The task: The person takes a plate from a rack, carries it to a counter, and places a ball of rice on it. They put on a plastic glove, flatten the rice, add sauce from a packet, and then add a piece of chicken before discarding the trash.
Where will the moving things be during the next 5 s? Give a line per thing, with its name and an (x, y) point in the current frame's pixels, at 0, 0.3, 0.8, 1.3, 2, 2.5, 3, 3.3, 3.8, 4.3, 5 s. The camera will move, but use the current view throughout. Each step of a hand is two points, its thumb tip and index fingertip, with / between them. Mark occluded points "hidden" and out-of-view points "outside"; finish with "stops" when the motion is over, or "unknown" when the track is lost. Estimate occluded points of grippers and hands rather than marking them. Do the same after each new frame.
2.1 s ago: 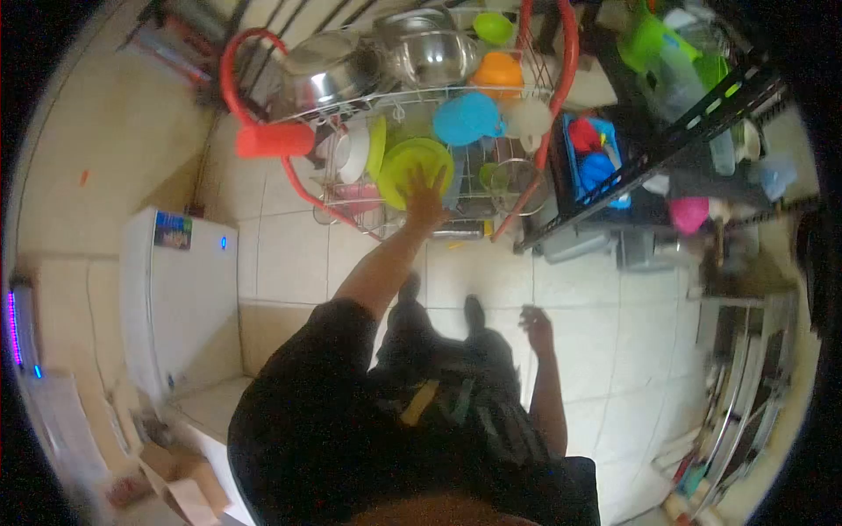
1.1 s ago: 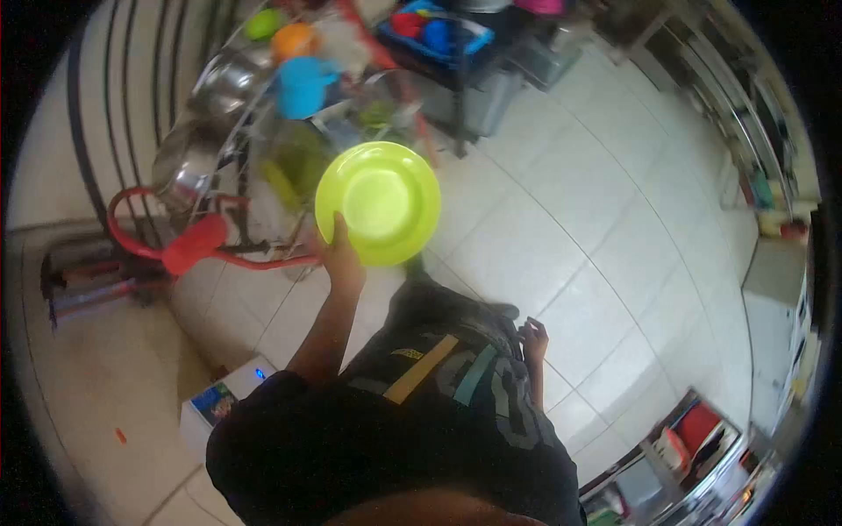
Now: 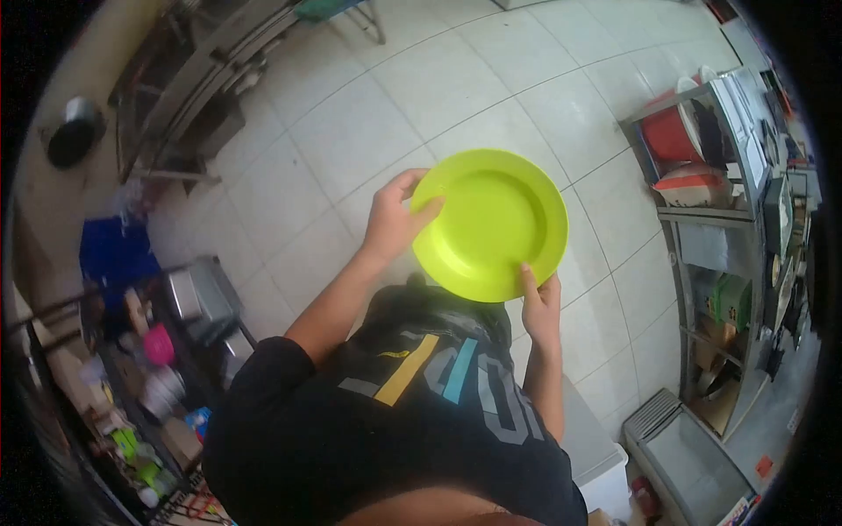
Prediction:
lime green plate: (488, 225) (565, 79) outside outside (710, 30) (729, 35) (738, 48) (744, 63) hidden hidden hidden
left hand: (442, 197)/(437, 179) (539, 34)/(532, 34) outside outside unknown
right hand: (525, 267)/(521, 256) (607, 104)/(597, 105) outside outside (715, 35)/(715, 37) (734, 39)/(733, 42) (741, 51)/(740, 52) (743, 62)/(743, 64) unknown

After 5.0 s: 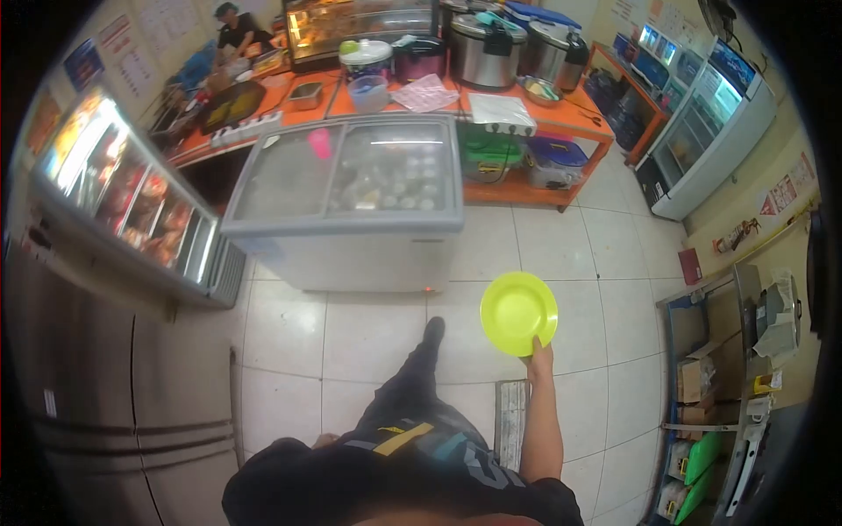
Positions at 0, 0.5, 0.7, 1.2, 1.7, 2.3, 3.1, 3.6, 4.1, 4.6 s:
lime green plate: (518, 313) (603, 254) (617, 213) (586, 122) (577, 118) (577, 118) (577, 118) (577, 118) (577, 117) (638, 115)
left hand: (339, 437)/(344, 435) (450, 262)/(456, 273) (494, 219)/(501, 232) (543, 147)/(550, 167) (563, 127)/(555, 147) (585, 138)/(580, 140) (514, 106)/(503, 100) (512, 105)/(498, 99) (552, 106)/(548, 105) (618, 106)/(620, 121)
right hand: (537, 337)/(537, 330) (606, 273)/(603, 273) (623, 226)/(621, 228) (600, 126)/(600, 129) (597, 123)/(595, 126) (618, 134)/(620, 140) (577, 110)/(573, 112) (570, 105)/(566, 108) (586, 127)/(584, 139) (650, 128)/(645, 133)

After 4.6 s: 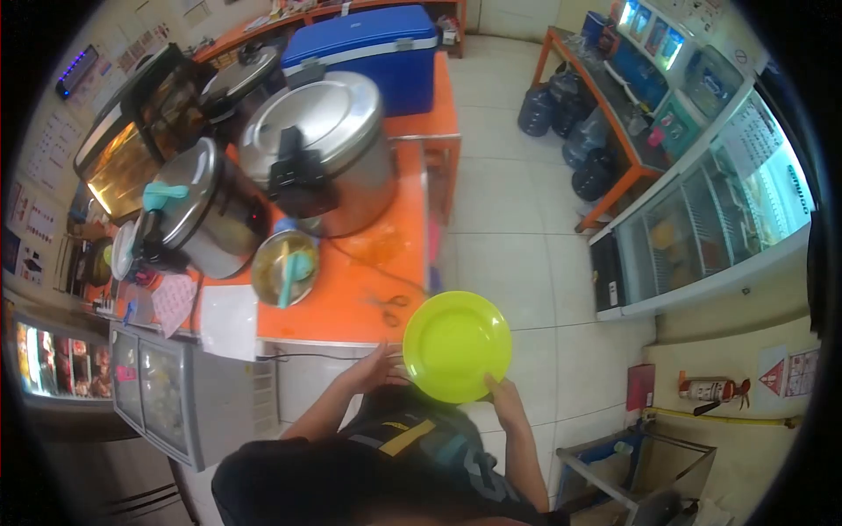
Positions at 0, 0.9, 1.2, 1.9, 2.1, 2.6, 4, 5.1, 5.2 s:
lime green plate: (457, 346) (542, 135) (519, 80) (425, 51) (415, 64) stops
left hand: (387, 337)/(411, 348) (517, 131)/(523, 140) (507, 83)/(511, 87) (434, 57)/(427, 62) (429, 69)/(423, 76) (427, 61)/(430, 65) outside outside outside
right hand: (488, 375)/(478, 375) (598, 289)/(600, 296) (606, 227)/(609, 225) (517, 61)/(517, 66) (513, 66)/(514, 70) (478, 41)/(480, 44) outside outside outside

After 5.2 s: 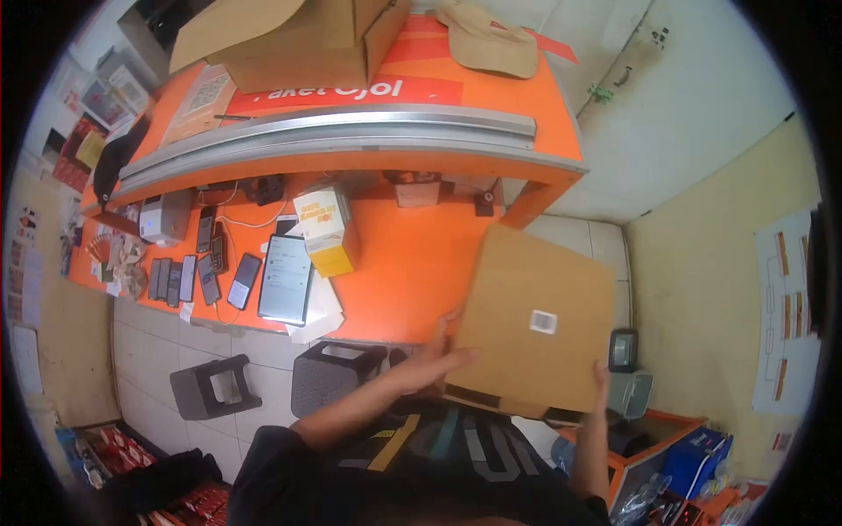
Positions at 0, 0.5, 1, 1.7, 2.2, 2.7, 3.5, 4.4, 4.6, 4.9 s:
flat cardboard box with barcode sticker: (534, 323) (614, 125) (463, 34) hidden hidden hidden hidden hidden hidden hidden
left hand: (473, 354)/(461, 308) (524, 37)/(528, 75) (359, 118)/(358, 101) (414, 485)/(425, 485) outside outside unknown
right hand: (599, 364)/(582, 351) (728, 148)/(703, 134) (543, 14)/(533, 38) (494, 233)/(490, 224) (383, 515)/(384, 509) (345, 496)/(346, 493) outside unknown

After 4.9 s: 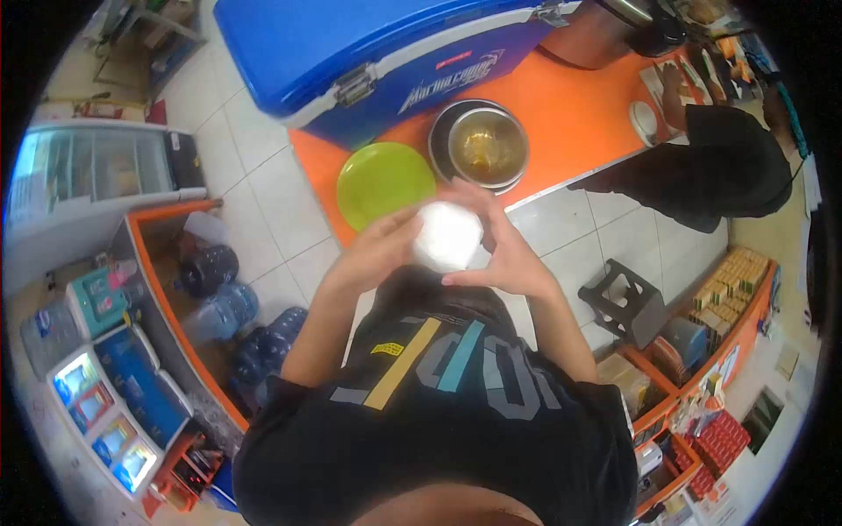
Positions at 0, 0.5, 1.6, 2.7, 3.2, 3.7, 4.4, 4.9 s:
lime green plate: (385, 187) (385, 187) (385, 187) (385, 187) (385, 187) (385, 187) (385, 187) (391, 207)
paper-wrapped rice ball: (447, 237) (405, 262) (385, 204) (382, 209) (376, 216) (377, 215) (383, 211) (388, 211)
left hand: (413, 218)/(427, 202) (383, 263)/(387, 247) (362, 209)/(359, 197) (361, 198)/(377, 185) (352, 206)/(360, 199) (353, 225)/(364, 200) (342, 223)/(374, 159) (359, 172)/(359, 174)
right hand: (449, 281)/(462, 181) (422, 281)/(412, 251) (397, 218)/(407, 212) (398, 226)/(411, 212) (374, 280)/(375, 271) (382, 249)/(408, 198) (395, 259)/(432, 202) (427, 212)/(436, 220)

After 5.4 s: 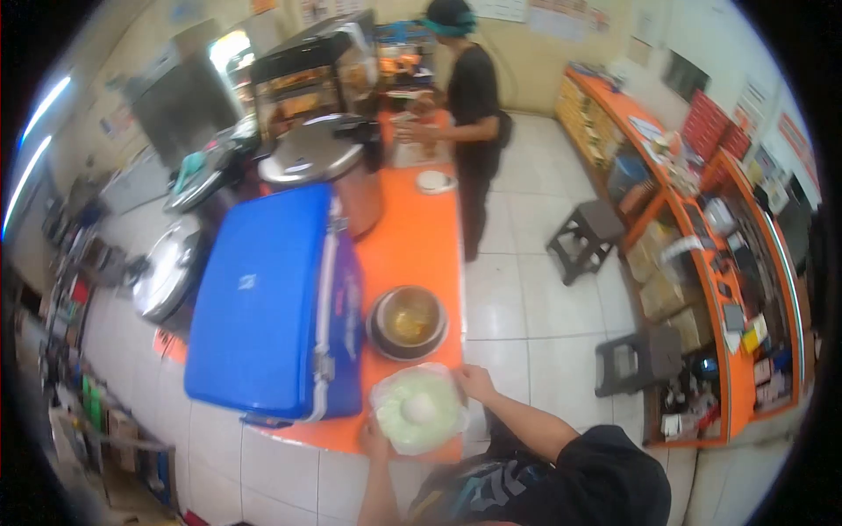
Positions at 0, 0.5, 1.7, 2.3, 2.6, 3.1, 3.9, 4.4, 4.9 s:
left hand: (371, 416)/(378, 423) (464, 390)/(467, 398) (561, 131)/(555, 137) (510, 125)/(507, 128) (529, 86)/(526, 88) (540, 68)/(537, 70) (586, 49)/(588, 51) (594, 57)/(594, 58) (596, 69)/(598, 69)
right hand: (453, 370)/(459, 376) (578, 353)/(577, 362) (600, 238)/(603, 238) (583, 113)/(584, 115) (578, 92)/(578, 95) (585, 62)/(586, 63) (589, 51)/(592, 52) (594, 59)/(596, 61) (594, 67)/(593, 69)

